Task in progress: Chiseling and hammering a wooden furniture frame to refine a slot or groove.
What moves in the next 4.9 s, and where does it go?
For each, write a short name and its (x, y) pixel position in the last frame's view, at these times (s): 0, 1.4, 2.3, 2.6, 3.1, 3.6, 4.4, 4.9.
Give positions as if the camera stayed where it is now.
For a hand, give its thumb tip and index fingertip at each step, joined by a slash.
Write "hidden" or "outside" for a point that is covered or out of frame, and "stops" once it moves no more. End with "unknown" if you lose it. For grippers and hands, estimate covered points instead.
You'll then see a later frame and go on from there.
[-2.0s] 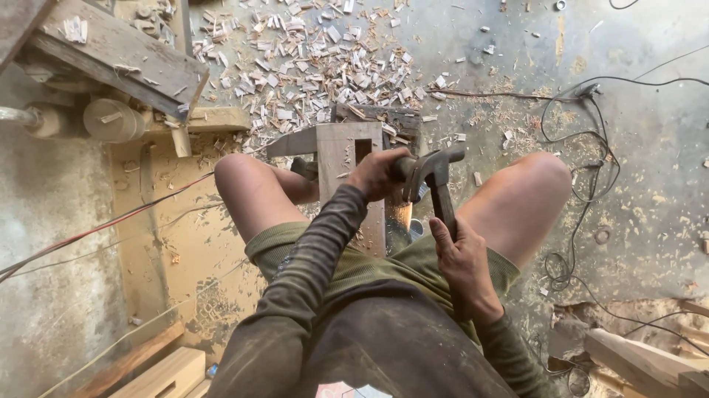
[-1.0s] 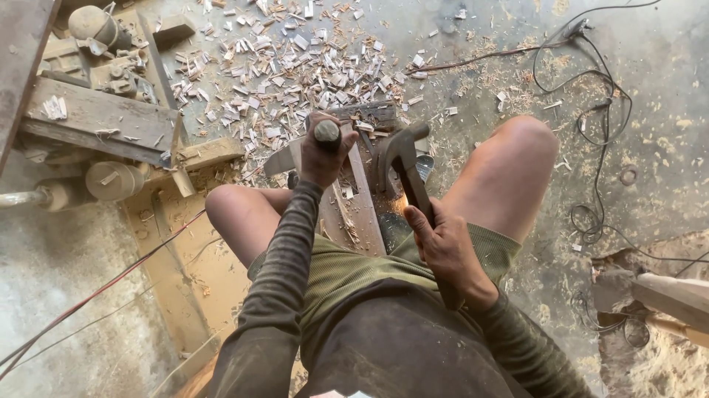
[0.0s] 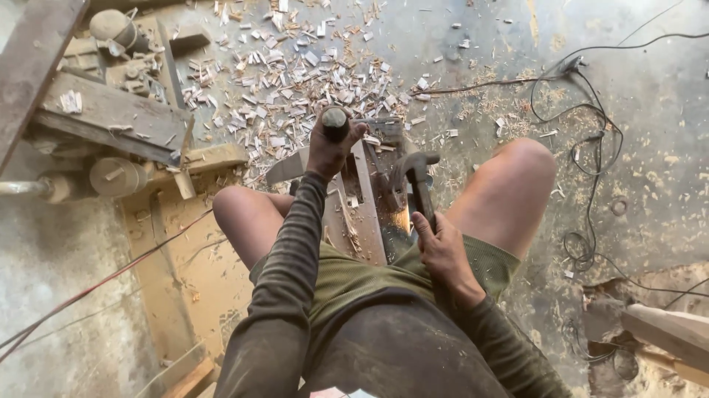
claw hammer: (423, 202) (376, 70) (375, 108) (389, 12) (362, 118) (391, 16) (368, 115) (370, 134)
chisel with dark handle: (335, 128) (341, 126) (337, 128) (339, 130) (350, 171) (338, 135) (342, 144) (340, 149)
left hand: (364, 128)/(353, 118) (357, 122)/(348, 116) (351, 124)/(345, 125) (353, 126)/(347, 127) (363, 165)/(361, 162) (354, 134)/(347, 132) (358, 145)/(352, 142) (357, 151)/(352, 145)
right hand: (415, 217)/(418, 234) (369, 76)/(381, 100) (372, 102)/(379, 106) (355, 32)/(383, 64) (361, 131)/(380, 145) outside (383, 126)/(386, 121) (387, 146)/(388, 147)

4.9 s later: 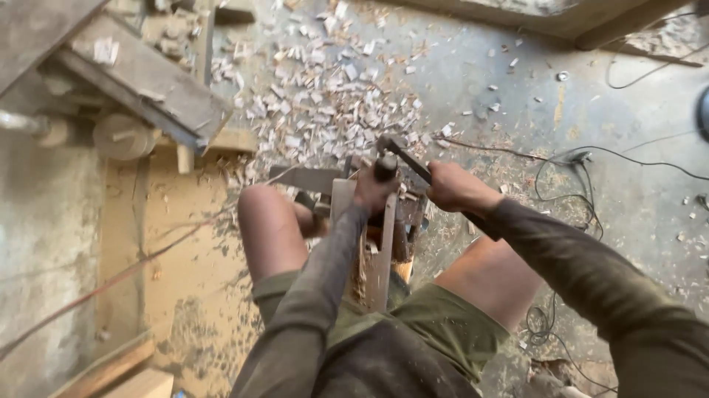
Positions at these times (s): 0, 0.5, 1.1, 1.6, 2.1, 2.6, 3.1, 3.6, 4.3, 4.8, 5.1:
claw hammer: (421, 171) (483, 94) (488, 54) (488, 72) (466, 101) (484, 166) (462, 213) (463, 216) (453, 215) (463, 192) (535, 109)
chisel with dark handle: (383, 174) (383, 159) (383, 165) (386, 169) (387, 180) (365, 214) (382, 230) (375, 141) (394, 147) (390, 164) (388, 159)
left hand: (401, 182)/(395, 173) (399, 164)/(392, 160) (398, 170)/(391, 166) (401, 173)/(391, 167) (403, 183)/(397, 173) (397, 204)/(390, 200) (378, 233)/(379, 228) (403, 119)/(387, 117) (417, 149)/(408, 144) (408, 161)/(401, 153) (405, 159)/(399, 154)
right hand: (436, 190)/(434, 189) (457, 109)/(473, 97) (470, 50)/(477, 33) (468, 96)/(479, 87) (458, 125)/(468, 118) (457, 193)/(466, 192) (443, 226)/(448, 223) (446, 224)/(450, 221) (437, 223)/(441, 224) (455, 197)/(449, 198) (513, 120)/(511, 120)

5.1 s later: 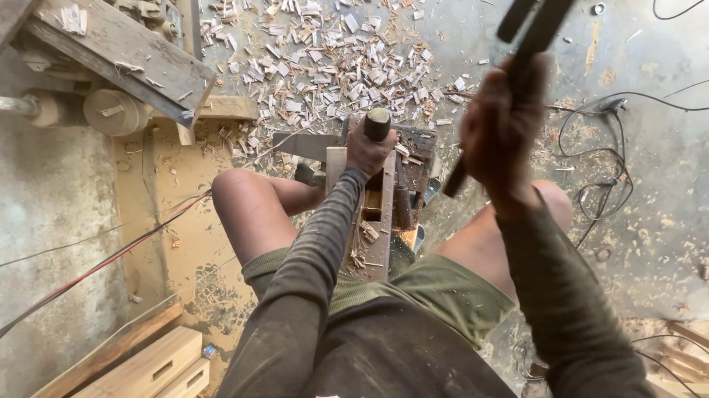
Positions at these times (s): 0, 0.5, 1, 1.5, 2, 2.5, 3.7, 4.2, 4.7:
claw hammer: (521, 66) (486, 49) (506, 48) (498, 59) (528, 44) (532, 25) (449, 216) (453, 210) (467, 220)
chisel with dark handle: (376, 132) (376, 130) (379, 139) (382, 145) (382, 144) (382, 143) (375, 175) (369, 192) (384, 194)
left hand: (393, 131)/(387, 126) (393, 133)/(386, 128) (395, 138)/(388, 133) (397, 147)/(390, 141) (396, 148)/(389, 142) (395, 148)/(388, 142) (378, 186)/(377, 171) (399, 189)/(387, 186) (405, 197)/(396, 193)
right hand: (495, 81)/(495, 81) (442, 42)/(442, 53) (453, 53)/(453, 60) (468, 26)/(469, 34) (493, 23)/(488, 37) (504, 10)/(494, 32) (436, 222)/(440, 234) (443, 215)/(440, 221) (452, 232)/(450, 229)

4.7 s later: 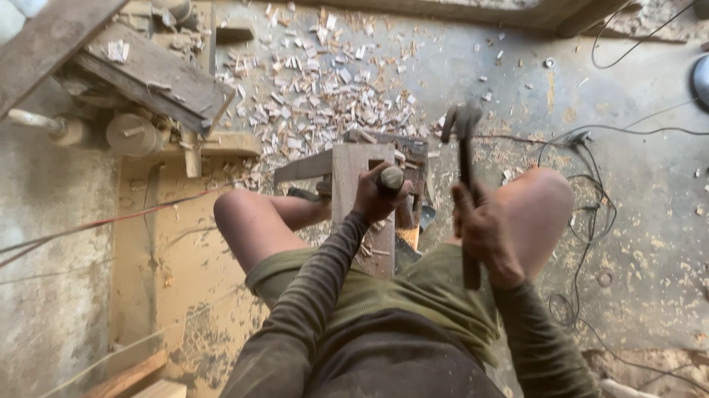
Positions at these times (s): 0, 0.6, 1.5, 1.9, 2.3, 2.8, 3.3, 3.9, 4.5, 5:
claw hammer: (468, 177) (427, 195) (438, 197) (443, 195) (439, 202) (443, 206) (441, 197) (436, 191) (427, 195) (430, 197)
chisel with dark handle: (388, 182) (367, 173) (406, 227) (425, 214) (423, 219) (425, 219) (424, 211) (422, 213) (339, 166) (370, 161)
left hand: (407, 183)/(399, 181) (386, 174)/(382, 168) (432, 243)/(427, 220) (386, 208)/(386, 165) (360, 195)/(369, 172) (353, 147)/(354, 156) (347, 224)/(382, 236) (359, 182)/(333, 144) (369, 166)/(339, 150) (387, 163)/(371, 142)
right hand: (456, 187)/(454, 192) (428, 228)/(430, 231) (433, 207)/(415, 208) (431, 198)/(422, 202) (437, 196)/(429, 199) (439, 197)/(431, 199) (441, 187)/(432, 192) (429, 189)/(412, 205) stops

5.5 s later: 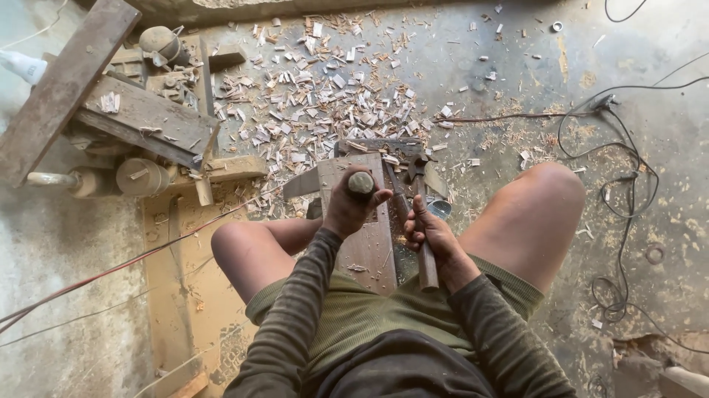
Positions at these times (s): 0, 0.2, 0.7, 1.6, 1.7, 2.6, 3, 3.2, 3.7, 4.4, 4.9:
claw hammer: (421, 208) (428, 200) (389, 213) (436, 225) (433, 223) (434, 220) (438, 223) (437, 220) (430, 221) (424, 220) (383, 228)
chisel with dark handle: (360, 188) (365, 195) (360, 205) (366, 186) (368, 182) (395, 190) (351, 199) (376, 202) (344, 191) (363, 203) (360, 219)
left hand: (388, 195)/(374, 177) (395, 201)/(377, 185) (387, 208)/(378, 189) (395, 188)/(381, 176) (395, 186)/(380, 172) (409, 191)/(398, 176) (378, 192)/(365, 184) (400, 206)/(386, 194) (361, 197)/(345, 177) (384, 197)/(378, 193) (352, 206)/(369, 190)
right hand: (421, 200)/(412, 217) (419, 207)/(416, 210) (393, 237)/(411, 229) (429, 246)/(424, 255) (427, 245)/(421, 252) (428, 220)/(424, 234) (437, 215)/(429, 230) (436, 213)/(428, 228) (432, 214)/(423, 229) (420, 236)/(419, 244) (398, 258)/(413, 247)

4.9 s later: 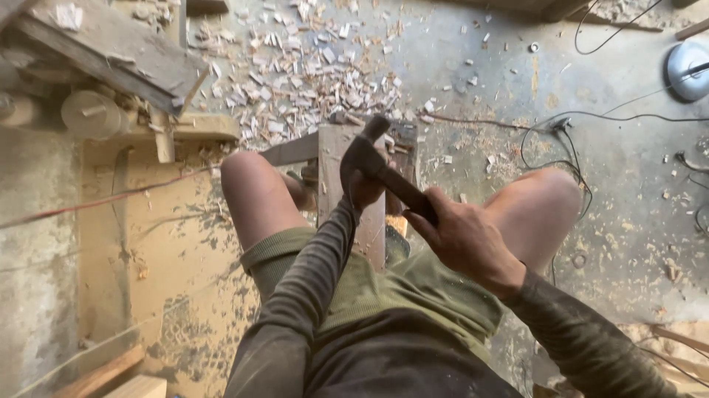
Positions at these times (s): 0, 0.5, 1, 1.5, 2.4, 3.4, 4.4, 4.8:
claw hammer: (401, 188) (448, 188) (449, 185) (417, 192) (457, 218) (468, 190) (481, 241) (480, 229)
chisel with dark handle: (367, 180) (335, 150) (370, 161) (377, 186) (364, 148) (384, 171) (350, 174) (357, 170)
left hand: (362, 166)/(381, 153) (357, 147)/(354, 146) (391, 160)/(387, 158) (407, 171)/(399, 160) (386, 152)/(381, 143) (405, 171)/(401, 159) (373, 175)/(362, 160) (383, 173)/(369, 157)
right hand: (413, 219)/(427, 211) (445, 210)/(454, 216) (445, 219)/(449, 229) (427, 220)/(443, 216) (455, 235)/(450, 245) (461, 213)/(456, 215) (473, 259)/(476, 261) (472, 245)/(471, 249)

